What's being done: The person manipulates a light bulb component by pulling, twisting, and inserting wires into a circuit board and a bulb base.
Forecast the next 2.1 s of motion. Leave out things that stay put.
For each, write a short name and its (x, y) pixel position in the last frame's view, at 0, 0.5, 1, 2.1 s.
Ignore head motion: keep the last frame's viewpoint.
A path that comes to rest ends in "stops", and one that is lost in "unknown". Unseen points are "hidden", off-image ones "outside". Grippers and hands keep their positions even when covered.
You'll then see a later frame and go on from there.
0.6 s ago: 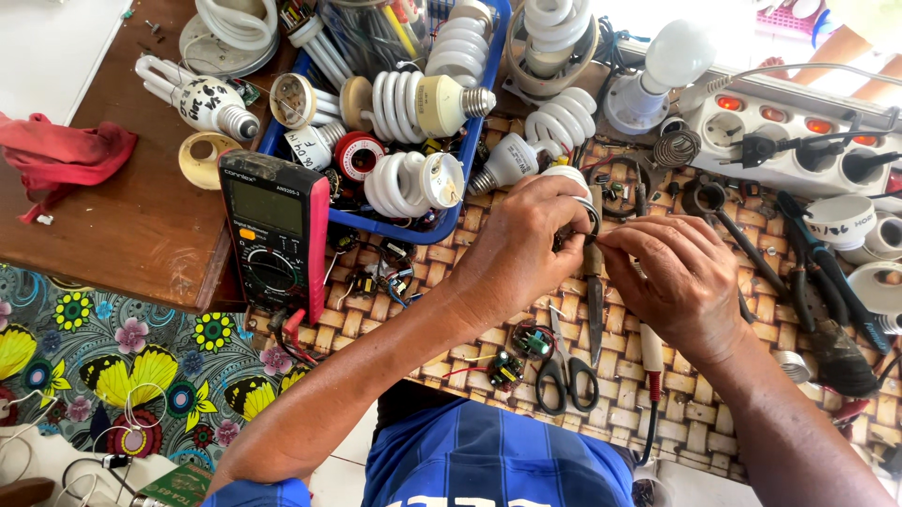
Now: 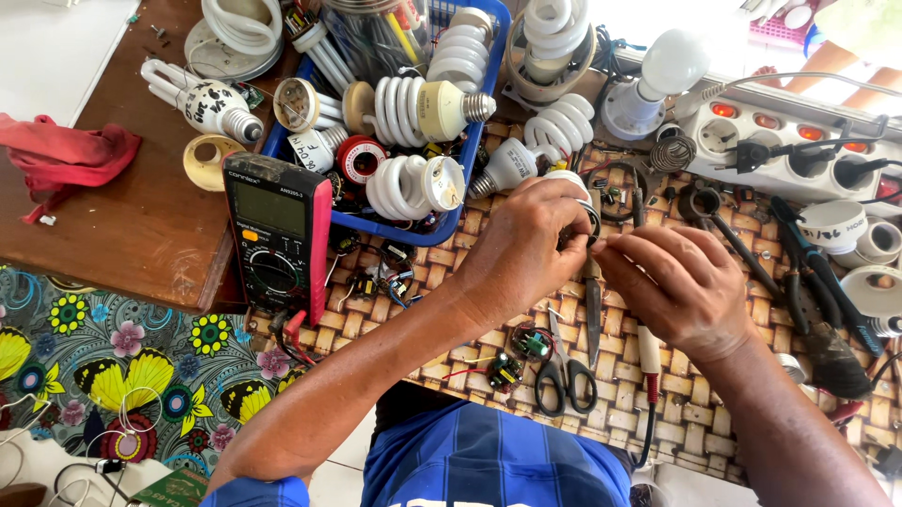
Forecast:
white bulb base with circuit board and wires: (575, 200) (575, 201) (582, 216) (579, 221)

